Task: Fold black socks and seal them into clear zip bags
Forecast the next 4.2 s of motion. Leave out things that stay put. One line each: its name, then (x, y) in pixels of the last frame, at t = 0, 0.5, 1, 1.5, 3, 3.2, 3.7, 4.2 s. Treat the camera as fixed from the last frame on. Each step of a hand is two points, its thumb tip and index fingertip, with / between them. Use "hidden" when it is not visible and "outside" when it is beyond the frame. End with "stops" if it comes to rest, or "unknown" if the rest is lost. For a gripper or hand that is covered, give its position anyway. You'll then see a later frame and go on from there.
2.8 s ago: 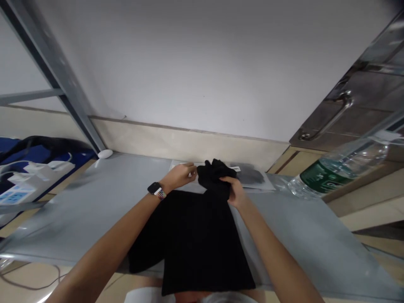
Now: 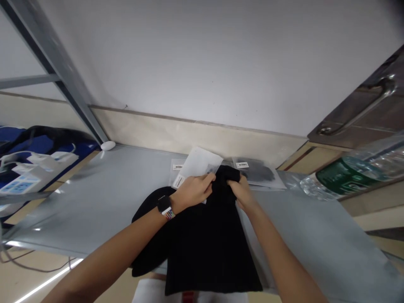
black sock: (225, 183) (227, 185) (248, 180) (238, 194) (220, 220) (219, 216) (228, 190) (212, 183)
left hand: (209, 185)/(213, 183) (208, 185)/(222, 180) (195, 174)/(212, 169) (213, 192)/(210, 175) (221, 222)/(219, 208) (220, 225)/(219, 208) (195, 179)/(197, 177) (196, 171)/(199, 175)
right hand: (225, 181)/(223, 178) (229, 177)/(230, 175) (252, 175)/(257, 171) (247, 188)/(248, 183) (224, 213)/(221, 208) (221, 214)/(219, 207) (229, 185)/(229, 181) (214, 179)/(215, 173)

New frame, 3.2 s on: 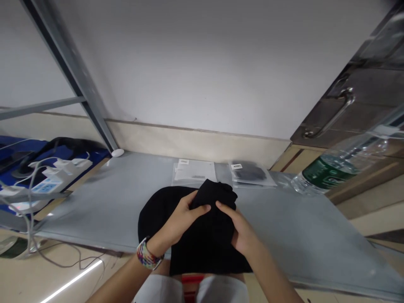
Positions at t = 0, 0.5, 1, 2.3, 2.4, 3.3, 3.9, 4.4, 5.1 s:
black sock: (213, 204) (221, 185) (209, 180) (212, 178) (213, 178) (219, 178) (217, 179) (214, 183) (211, 185)
clear zip bag with label: (195, 171) (195, 171) (197, 168) (196, 169) (199, 165) (205, 175) (205, 172) (200, 171) (198, 172)
left hand: (213, 208)/(213, 198) (194, 179)/(196, 177) (194, 171)/(197, 175) (211, 183)/(214, 181) (212, 182)/(215, 179) (212, 181)/(211, 175) (202, 181)/(197, 172) (198, 194)/(200, 195) (203, 188)/(201, 190)
right hand: (215, 202)/(214, 199) (222, 181)/(222, 178) (210, 177)/(211, 172) (207, 170)/(208, 173) unknown

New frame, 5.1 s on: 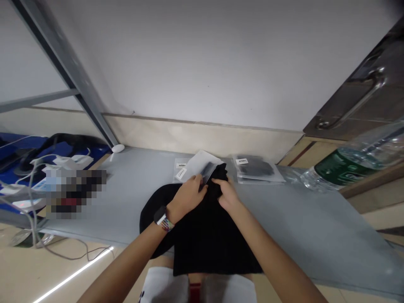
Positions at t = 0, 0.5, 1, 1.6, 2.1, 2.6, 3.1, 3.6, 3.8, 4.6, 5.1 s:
black sock: (214, 181) (213, 180) (213, 181) (212, 183) (218, 177) (215, 179) (210, 176) (197, 166) (210, 167) (218, 177) (217, 178)
clear zip bag with label: (200, 167) (198, 168) (200, 174) (205, 179) (219, 175) (215, 178) (211, 175) (196, 167) (208, 167) (217, 176) (216, 176)
left hand: (206, 185)/(204, 187) (204, 186)/(205, 188) (212, 191)/(215, 190) (216, 167)/(212, 174) (219, 170)/(211, 165) (220, 181)/(219, 179) (213, 176)/(212, 173) (194, 160)/(197, 161) (189, 158)/(188, 154) (217, 173)/(215, 174) (230, 167)/(230, 158)

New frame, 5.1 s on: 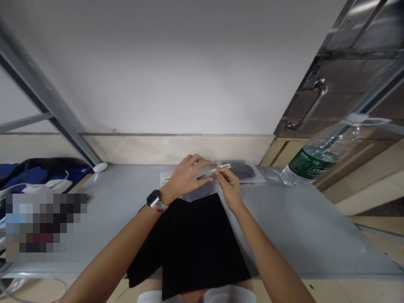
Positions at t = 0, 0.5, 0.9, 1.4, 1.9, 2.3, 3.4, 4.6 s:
black sock: (202, 188) (203, 186) (207, 180) (203, 183) (201, 182) (207, 206) (239, 167) (239, 167)
black sock: (193, 241) (193, 241) (193, 241) (193, 241) (193, 241) (193, 241) (193, 241) (178, 245)
clear zip bag with label: (201, 185) (203, 184) (206, 179) (202, 182) (202, 180) (209, 206) (240, 167) (240, 167)
left hand: (211, 176)/(211, 167) (209, 172)/(206, 175) (187, 170)/(183, 174) (195, 173)/(197, 172) (196, 181)/(195, 179) (202, 192)/(200, 191) (144, 203)/(141, 201) (130, 243)/(126, 215)
right hand: (215, 171)/(213, 174) (220, 169)/(218, 171) (230, 164)/(229, 166) (223, 168)/(222, 168) (213, 178)/(213, 172) (208, 195)/(209, 195) (244, 171)/(248, 178) (150, 201)/(132, 206)

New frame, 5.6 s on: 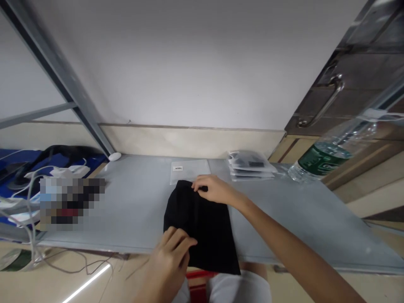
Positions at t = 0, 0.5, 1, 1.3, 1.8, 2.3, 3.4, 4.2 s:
black sock: (199, 226) (201, 227) (199, 222) (202, 230) (203, 205) (204, 200) (201, 203) (197, 201)
left hand: (182, 244)/(197, 245) (187, 257)/(188, 221) (154, 255)/(175, 243) (156, 254)/(174, 252) (176, 190)/(178, 192) (187, 201)/(190, 189) (208, 216)/(212, 207) (215, 236)/(210, 212)
right hand: (199, 189)/(194, 195) (191, 212)/(183, 196) (223, 274)/(210, 241) (252, 264)/(226, 251) (227, 191)/(225, 190) (225, 200)/(217, 188) (220, 196)/(222, 189) (198, 187)/(199, 175)

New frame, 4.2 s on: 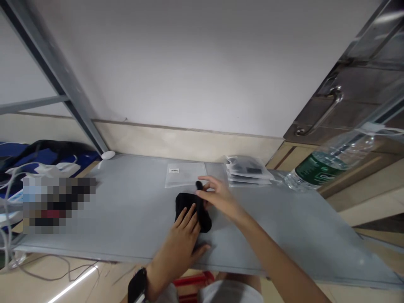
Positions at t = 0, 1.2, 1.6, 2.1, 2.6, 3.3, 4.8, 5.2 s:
black sock: (193, 209) (189, 215) (186, 229) (198, 224) (208, 205) (206, 199) (203, 189) (196, 191)
clear zip bag with label: (186, 173) (186, 173) (186, 173) (186, 173) (186, 173) (186, 172) (185, 183) (189, 185)
left hand: (209, 246)/(206, 219) (195, 203)/(198, 191) (186, 215)/(192, 208) (192, 233)/(197, 213) (206, 215)/(203, 194) (188, 183)/(188, 185) (196, 191)/(198, 195) (202, 196)/(204, 202)
right hand: (195, 193)/(195, 180) (200, 230)/(192, 232) (199, 226)/(202, 219) (202, 203)/(205, 203) (211, 207)/(209, 197) (210, 193)/(210, 185) (204, 174)/(203, 181) (197, 177)/(197, 187)

